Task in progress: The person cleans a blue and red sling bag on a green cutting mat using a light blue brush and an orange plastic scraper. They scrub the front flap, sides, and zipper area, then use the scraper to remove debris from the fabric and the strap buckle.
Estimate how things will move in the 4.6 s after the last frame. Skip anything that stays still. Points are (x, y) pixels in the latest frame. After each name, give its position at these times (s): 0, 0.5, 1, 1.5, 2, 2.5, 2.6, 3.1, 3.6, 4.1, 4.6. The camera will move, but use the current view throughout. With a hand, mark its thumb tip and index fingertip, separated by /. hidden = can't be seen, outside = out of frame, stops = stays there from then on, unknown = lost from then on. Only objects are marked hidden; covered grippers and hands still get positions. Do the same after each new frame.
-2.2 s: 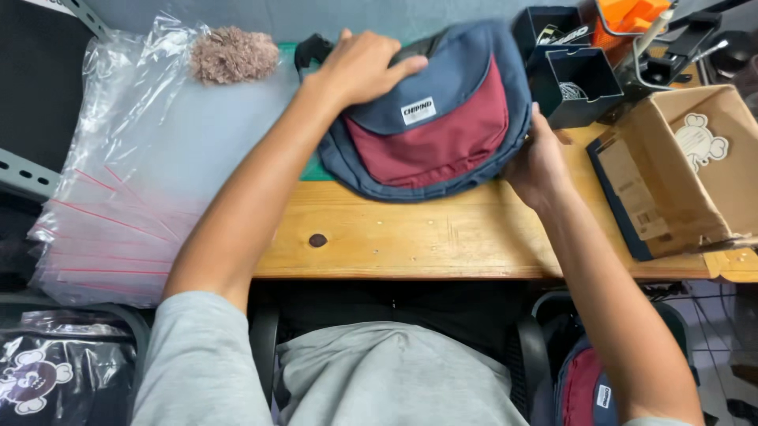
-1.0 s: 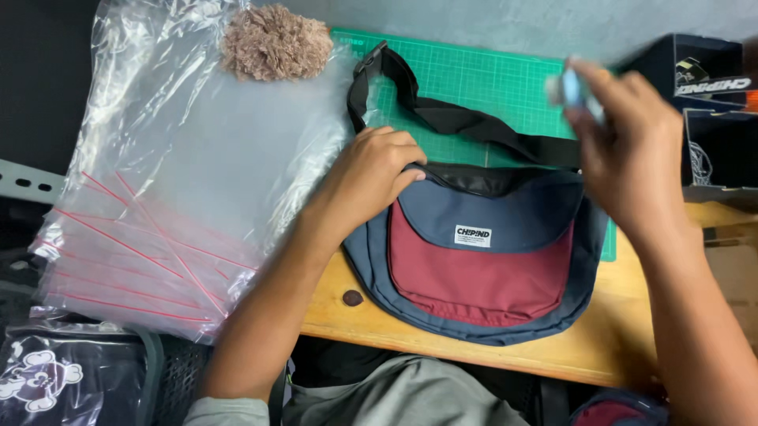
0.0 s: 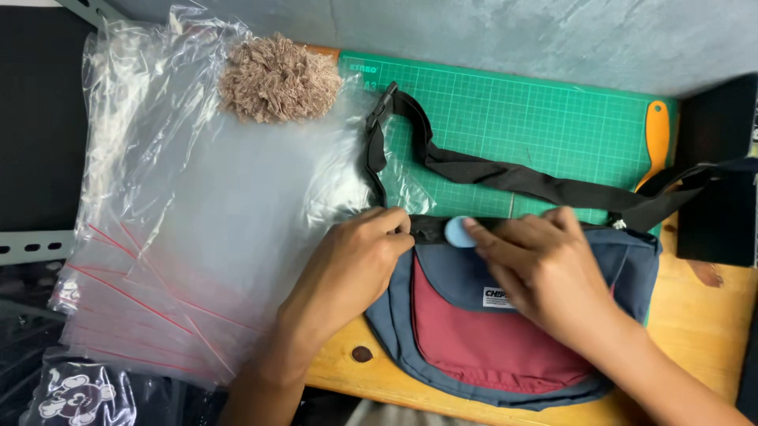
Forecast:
blue and red sling bag: (507, 305) (504, 304) (506, 312) (501, 316) (500, 311) (491, 310) (492, 310) (497, 309) stops
light blue brush: (471, 235) (500, 238) (505, 243) (664, 238) (606, 250) (596, 247) (570, 246) (566, 222) (488, 240) (488, 235) (498, 230)
left hand: (389, 242)/(400, 255) (384, 261)/(403, 244) (385, 265)/(409, 252) (404, 257)/(395, 267) (404, 254)/(390, 267) (407, 220)/(389, 224) (408, 214)/(393, 216) (402, 205)/(383, 216) (406, 203)/(382, 218) (391, 199)/(381, 217) (388, 199)/(372, 219)
right hand: (481, 252)/(461, 221) (528, 262)/(496, 221) (534, 278)/(505, 227) (672, 253)/(660, 233) (644, 261)/(617, 233) (608, 264)/(605, 224) (574, 270)/(573, 216) (559, 231)/(559, 205) (497, 257)/(490, 224) (496, 246)/(492, 247) (516, 247)/(517, 247)

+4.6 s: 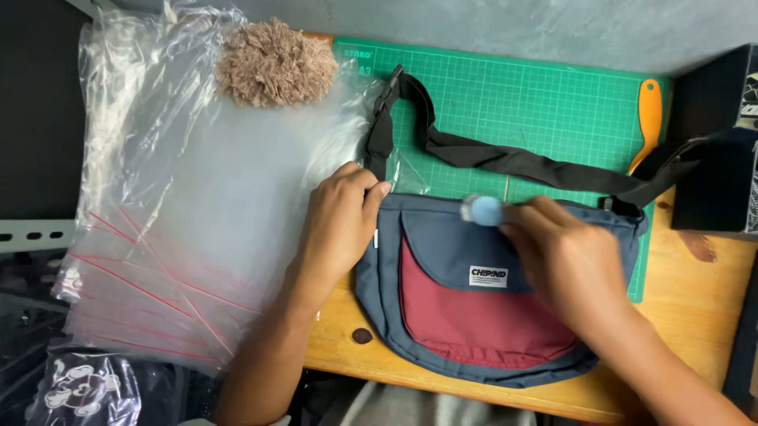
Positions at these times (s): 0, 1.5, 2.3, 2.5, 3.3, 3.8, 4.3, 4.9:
light blue brush: (495, 213) (541, 227) (606, 234) (528, 236) (513, 236) (507, 240) (544, 258) (623, 247)
left hand: (386, 184)/(371, 204) (477, 269)/(507, 225) (471, 261)/(496, 239) (473, 263)/(495, 238) (477, 266)/(491, 217) (475, 273)/(484, 218) (473, 278)/(485, 218) (471, 286)/(490, 220)
right hand: (512, 228)/(513, 228) (560, 229)/(547, 221) (617, 238)/(603, 229) (549, 250)/(541, 235) (532, 252)/(528, 232) (521, 256)/(517, 239) (565, 276)/(555, 256) (643, 263)/(622, 256)

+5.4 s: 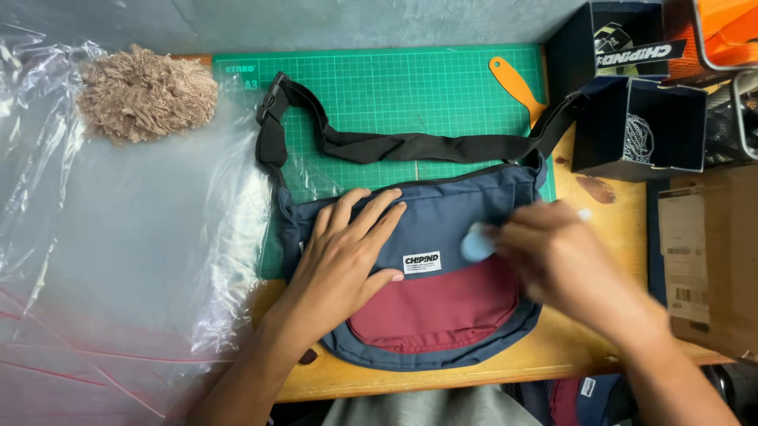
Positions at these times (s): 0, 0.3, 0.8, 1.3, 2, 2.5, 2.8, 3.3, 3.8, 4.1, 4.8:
light blue brush: (486, 243) (487, 239) (395, 245) (321, 222) (341, 230) (336, 185) (395, 233) (341, 213) (467, 204) (314, 217) (366, 263)
left hand: (399, 277)/(403, 207) (397, 276)/(402, 207) (368, 284)/(372, 210) (328, 278)/(294, 223) (328, 276)/(293, 221) (357, 287)/(300, 222) (350, 288)/(334, 231) (348, 290)/(339, 246) (350, 290)/(345, 250) (352, 292)/(339, 244) (359, 299)/(307, 234)
right hand: (499, 247)/(489, 249) (519, 247)/(494, 242) (415, 243)/(404, 238) (348, 220)/(339, 220) (362, 235)/(352, 230) (362, 191)/(359, 197) (412, 239)/(409, 230) (359, 219)/(358, 209) (478, 217)/(473, 203) (333, 225)/(329, 218) (382, 252)/(369, 252)

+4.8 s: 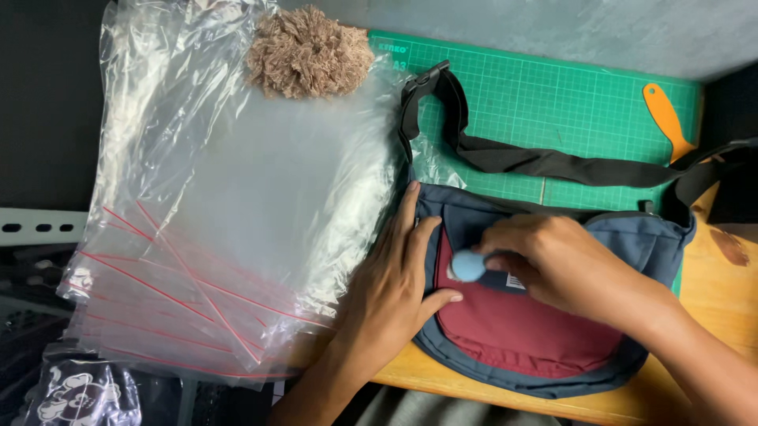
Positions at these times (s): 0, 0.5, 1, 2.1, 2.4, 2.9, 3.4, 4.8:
blue and red sling bag: (535, 290) (539, 291) (541, 294) (532, 294) (531, 290) (528, 291) (527, 293) (515, 287)
light blue brush: (475, 264) (520, 278) (458, 230) (599, 284) (481, 280) (587, 252) (602, 249) (634, 245)
left hand: (464, 298)/(436, 222) (461, 291)/(446, 236) (463, 292)/(443, 239) (449, 281)/(479, 246) (450, 288)/(498, 252) (454, 292)/(503, 259) (459, 295)/(501, 260) (455, 301)/(488, 260)
right hand: (494, 256)/(481, 253) (549, 279)/(523, 269) (482, 238)/(474, 231) (616, 301)/(607, 286) (514, 296)/(504, 286) (604, 264)/(609, 255) (616, 268)/(615, 257) (635, 272)/(645, 260)

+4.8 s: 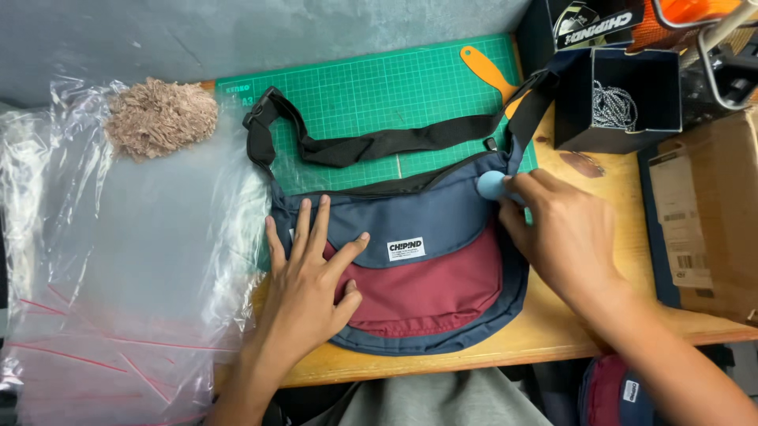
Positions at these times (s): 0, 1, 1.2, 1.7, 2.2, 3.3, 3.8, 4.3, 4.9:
light blue brush: (501, 187) (493, 156) (441, 212) (406, 229) stops
orange plastic scraper: (494, 79) (494, 79) (494, 79) (494, 79) (464, 74) (451, 135) (433, 88) (423, 162) (436, 174)
left hand: (351, 286)/(367, 240) (357, 292)/(367, 248) (342, 316)/(345, 275) (333, 227)/(329, 212) (328, 199)/(325, 193) (324, 205)/(341, 197) (323, 211)/(353, 195) (313, 209)/(355, 187) (366, 248)/(350, 185)
right hand: (503, 211)/(508, 197) (493, 171)/(497, 158) (448, 211)/(446, 200) (508, 73)/(514, 75) (469, 74)/(504, 93) (468, 147)/(462, 127) (460, 107)/(467, 98) (432, 181)/(441, 177) (441, 198)/(441, 193)

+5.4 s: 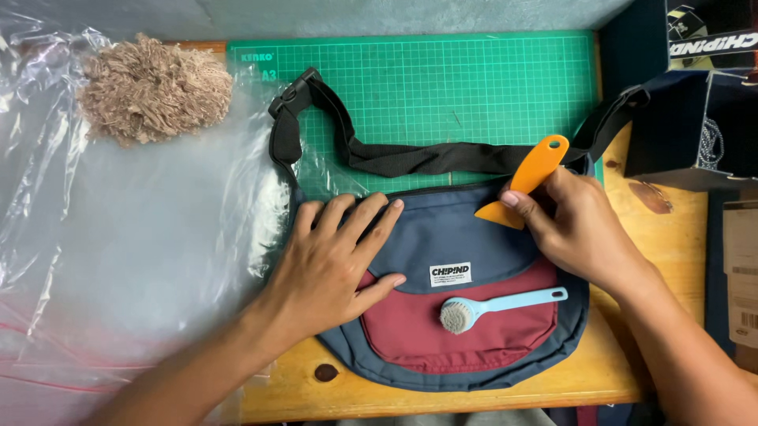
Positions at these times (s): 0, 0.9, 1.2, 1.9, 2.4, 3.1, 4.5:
orange plastic scraper: (527, 179) (530, 216) (527, 217) (522, 200) (410, 223) (402, 245) (411, 236)
left hand: (405, 276)/(399, 202) (404, 277)/(400, 203) (405, 276)/(399, 202) (380, 259)/(395, 206) (379, 261)/(383, 220) (379, 262)/(392, 208) (360, 253)/(388, 210)
right hand: (508, 200)/(525, 209) (490, 224)/(496, 227) (486, 224)/(495, 229) (480, 237)/(483, 220) (411, 249)/(416, 249) (413, 254)/(417, 255) (396, 256)/(393, 249)

